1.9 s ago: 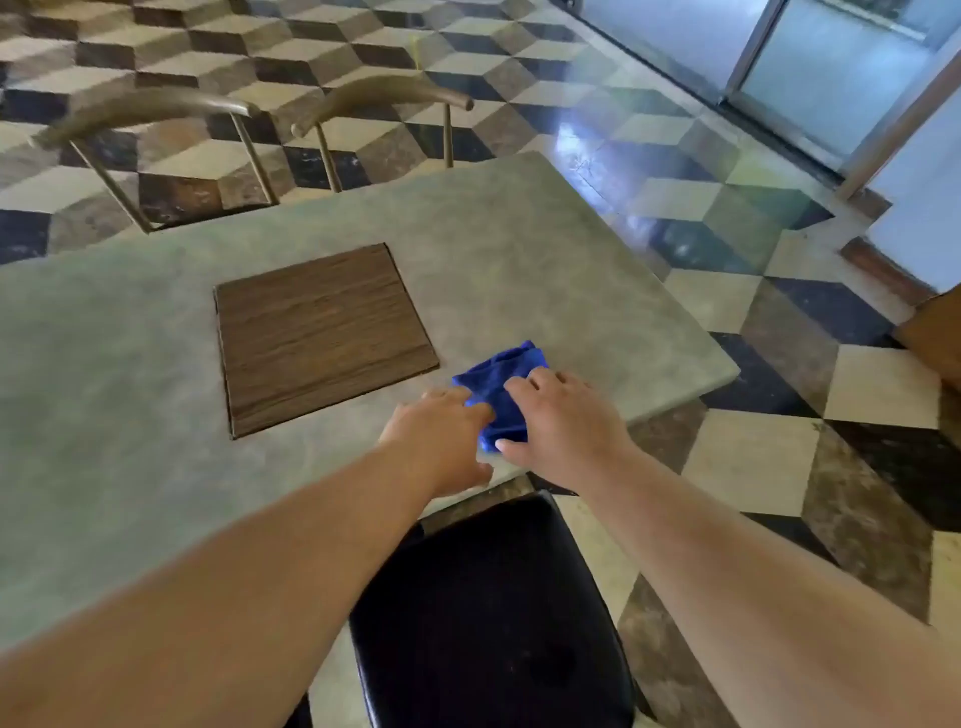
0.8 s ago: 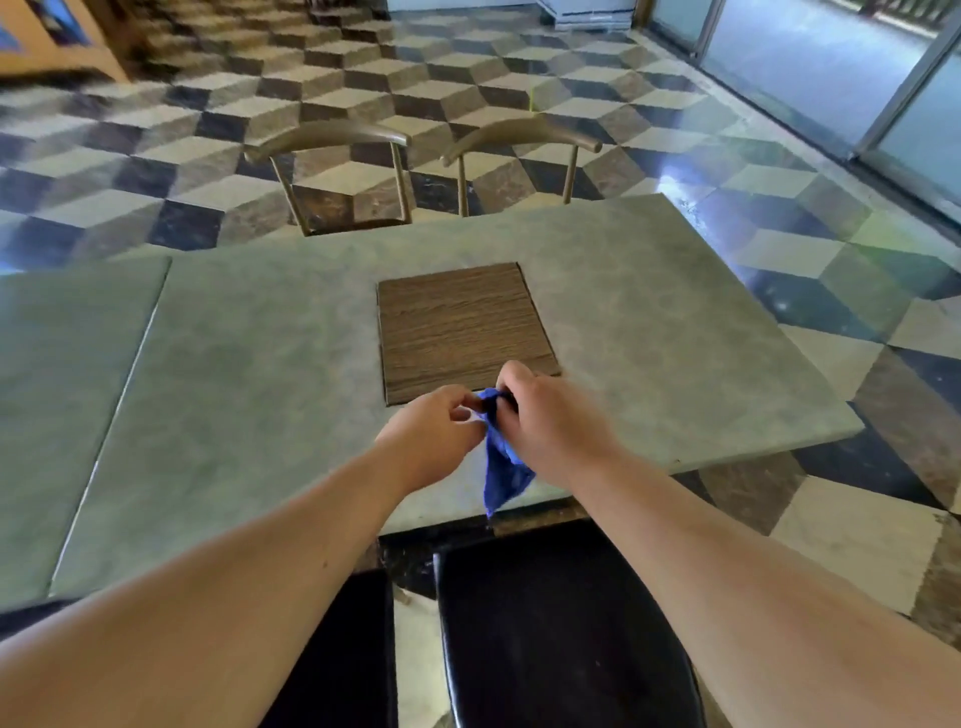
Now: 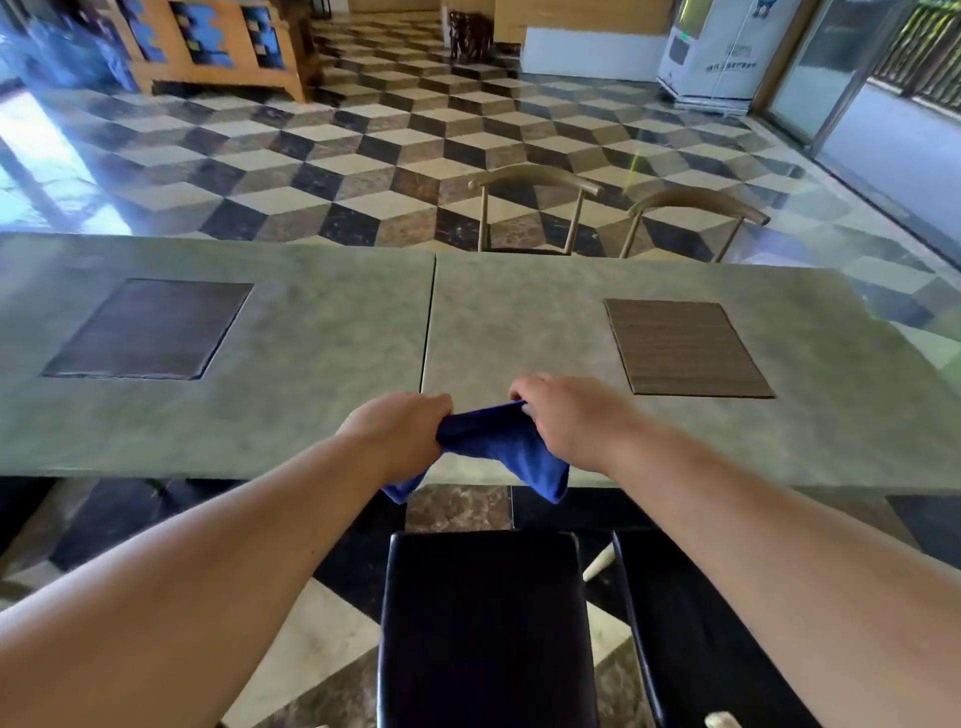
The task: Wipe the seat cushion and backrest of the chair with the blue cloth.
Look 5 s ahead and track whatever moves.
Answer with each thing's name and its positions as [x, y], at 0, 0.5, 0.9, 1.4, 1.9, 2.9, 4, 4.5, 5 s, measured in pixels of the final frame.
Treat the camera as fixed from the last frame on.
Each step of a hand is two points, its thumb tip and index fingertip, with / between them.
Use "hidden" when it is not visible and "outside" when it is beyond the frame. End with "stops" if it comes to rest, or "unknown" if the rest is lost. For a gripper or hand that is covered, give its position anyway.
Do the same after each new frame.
blue cloth: [488, 440] [467, 531] [453, 541] [441, 562] [433, 565] [432, 591] [489, 605] [474, 591] [501, 633]
left hand: [428, 433]/[433, 430] [412, 528]/[413, 524] [409, 543]/[412, 537] [418, 627]/[395, 582] [398, 619]/[401, 614] [387, 589]/[400, 604] [452, 623]/[392, 590] [444, 635]/[394, 593] [447, 622]/[408, 603]
right hand: [529, 402]/[522, 407] [521, 506]/[508, 509] [494, 533]/[491, 533] [445, 587]/[435, 565] [430, 594]/[414, 572] [432, 607]/[413, 591] [492, 618]/[472, 600] [474, 632]/[461, 601] [517, 665]/[493, 645]

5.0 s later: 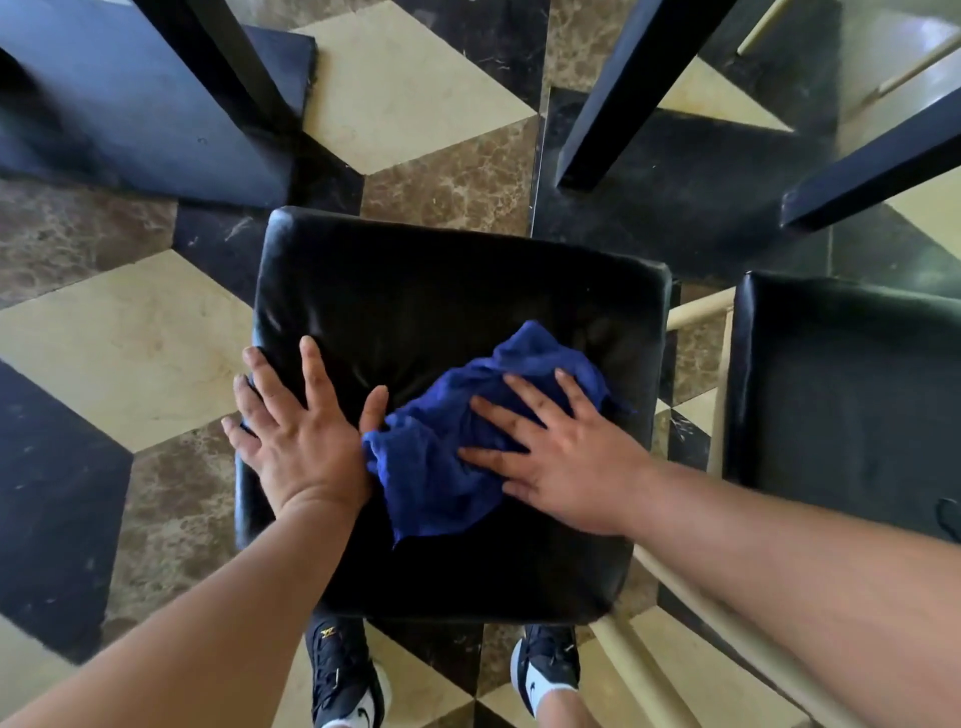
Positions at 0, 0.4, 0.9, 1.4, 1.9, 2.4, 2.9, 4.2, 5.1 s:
blue cloth: [480, 428] [495, 305] [535, 511] [566, 337] [510, 554] [376, 536] [557, 422] [338, 496] [426, 463]
left hand: [378, 390]/[301, 348] [374, 389]/[300, 348] [377, 390]/[302, 348] [376, 390]/[302, 346] [370, 389]/[293, 348] [377, 388]/[302, 344] [370, 387]/[294, 345] [293, 348]/[249, 339] [315, 365]/[232, 332]
right hand: [504, 480]/[463, 440] [507, 329]/[480, 283] [578, 581]/[534, 549] [613, 362]/[583, 316] [580, 602]/[514, 617] [379, 622]/[318, 609] [608, 440]/[568, 406] [337, 540]/[287, 519] [436, 557]/[400, 512]

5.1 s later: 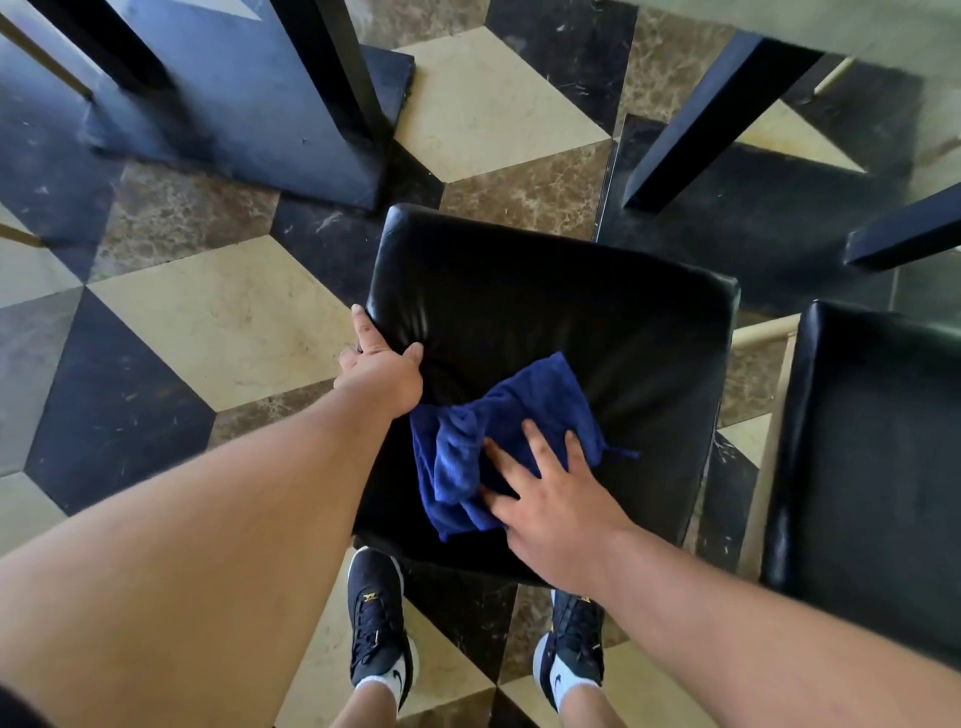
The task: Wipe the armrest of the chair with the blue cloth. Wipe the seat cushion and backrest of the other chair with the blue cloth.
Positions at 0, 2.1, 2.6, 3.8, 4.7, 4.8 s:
blue cloth: [503, 440] outside outside outside outside outside
left hand: [412, 345]/[348, 309] outside [78, 603]/[73, 526] outside outside/[880, 517] outside/[872, 509]
right hand: [506, 521]/[475, 480] outside outside outside outside outside

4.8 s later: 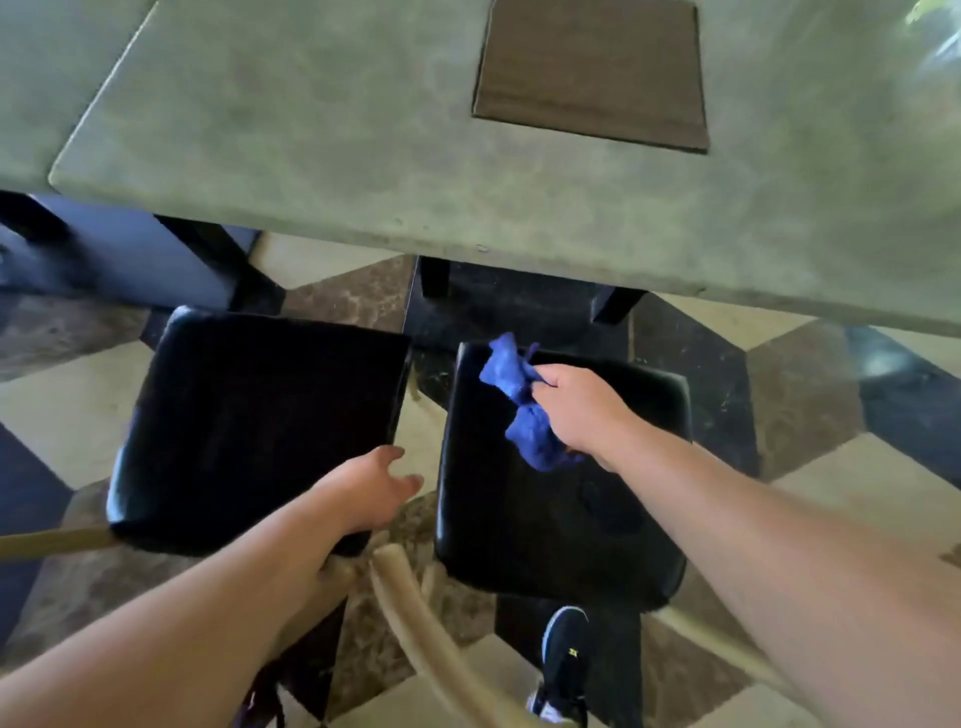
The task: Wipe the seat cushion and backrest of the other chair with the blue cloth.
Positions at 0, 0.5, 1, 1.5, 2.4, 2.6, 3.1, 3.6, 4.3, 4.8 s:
blue cloth: [526, 405] [478, 367] [500, 440] [509, 447] [582, 541] [600, 480] [616, 412] [623, 547] [654, 441] [651, 548]
left hand: [424, 475]/[397, 446] [459, 409]/[449, 424] [450, 424]/[459, 422] [444, 418]/[439, 416] [559, 430]/[540, 394] [557, 431]/[537, 396] [564, 433]/[551, 400] [574, 434]/[560, 400] [628, 470]/[623, 437] [574, 467]/[598, 421]
right hand: [536, 383]/[514, 385] [475, 376]/[462, 356] [477, 462]/[461, 433] [531, 437]/[507, 433] [617, 556]/[579, 548] [632, 470]/[602, 465] [633, 444]/[617, 414] [658, 549]/[627, 543] [695, 477]/[661, 450] [698, 558]/[658, 556]

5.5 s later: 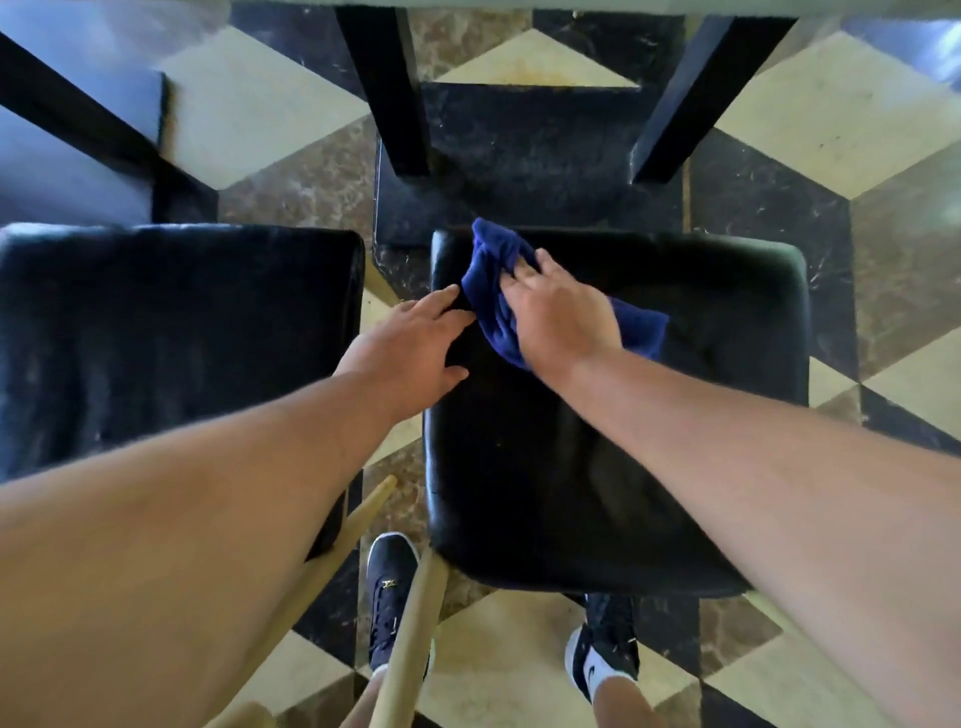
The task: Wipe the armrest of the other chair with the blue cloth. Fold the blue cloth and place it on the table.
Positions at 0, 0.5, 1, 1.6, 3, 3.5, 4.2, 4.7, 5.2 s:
blue cloth: [526, 300] [498, 436] [433, 714] hidden outside [879, 656] hidden hidden hidden
left hand: [464, 370]/[469, 305] [426, 508]/[418, 508] [382, 697]/[362, 681] outside/[220, 727] outside [778, 612]/[744, 603] unknown
right hand: [519, 296]/[506, 268] [470, 503]/[439, 488] [416, 641]/[394, 655] outside outside [804, 600]/[807, 610] unknown

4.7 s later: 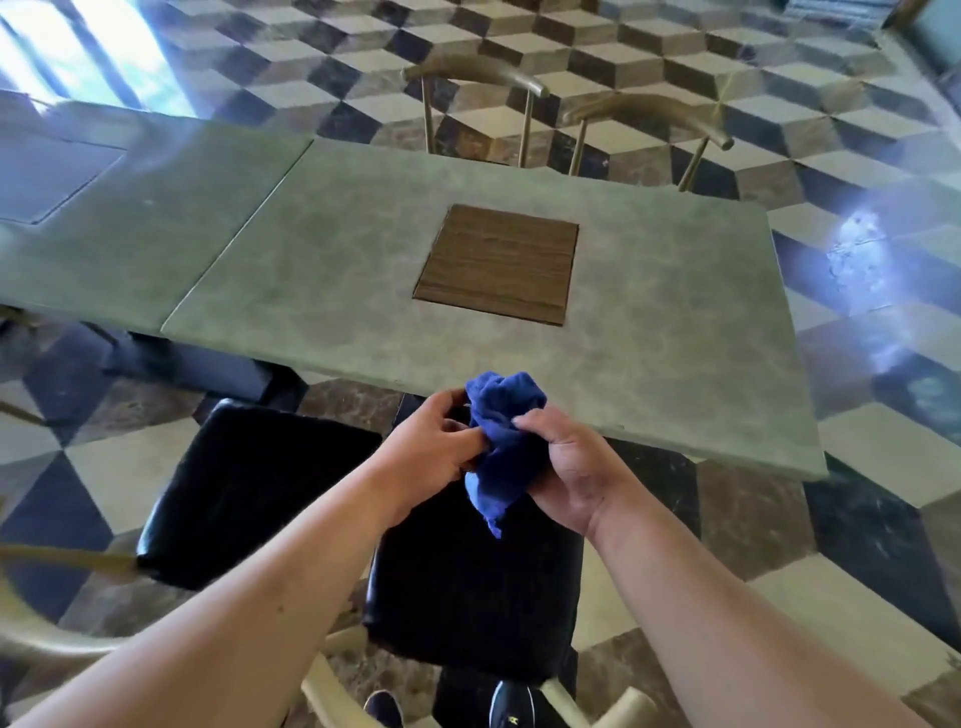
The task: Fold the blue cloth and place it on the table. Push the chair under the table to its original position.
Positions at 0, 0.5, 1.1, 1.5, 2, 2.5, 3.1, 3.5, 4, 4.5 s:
blue cloth: [503, 446] [406, 419] [398, 357] [411, 366] [407, 357] [417, 362] [557, 416] [615, 349] stops
left hand: [491, 439]/[485, 399] [387, 358]/[374, 383] [298, 283]/[382, 345] [344, 307]/[339, 327] [355, 314]/[387, 322] [355, 318]/[354, 311] [499, 373]/[511, 369] [575, 395]/[592, 351] [566, 410]/[577, 361] [328, 440]/[338, 374]
right hand: [511, 424]/[487, 404] [326, 410]/[358, 376] [410, 269]/[372, 281] [441, 324]/[453, 288] [396, 280]/[411, 226] [457, 338]/[454, 341] [619, 406]/[624, 415] [623, 391]/[631, 353] [589, 411]/[602, 362] [348, 456]/[367, 387]

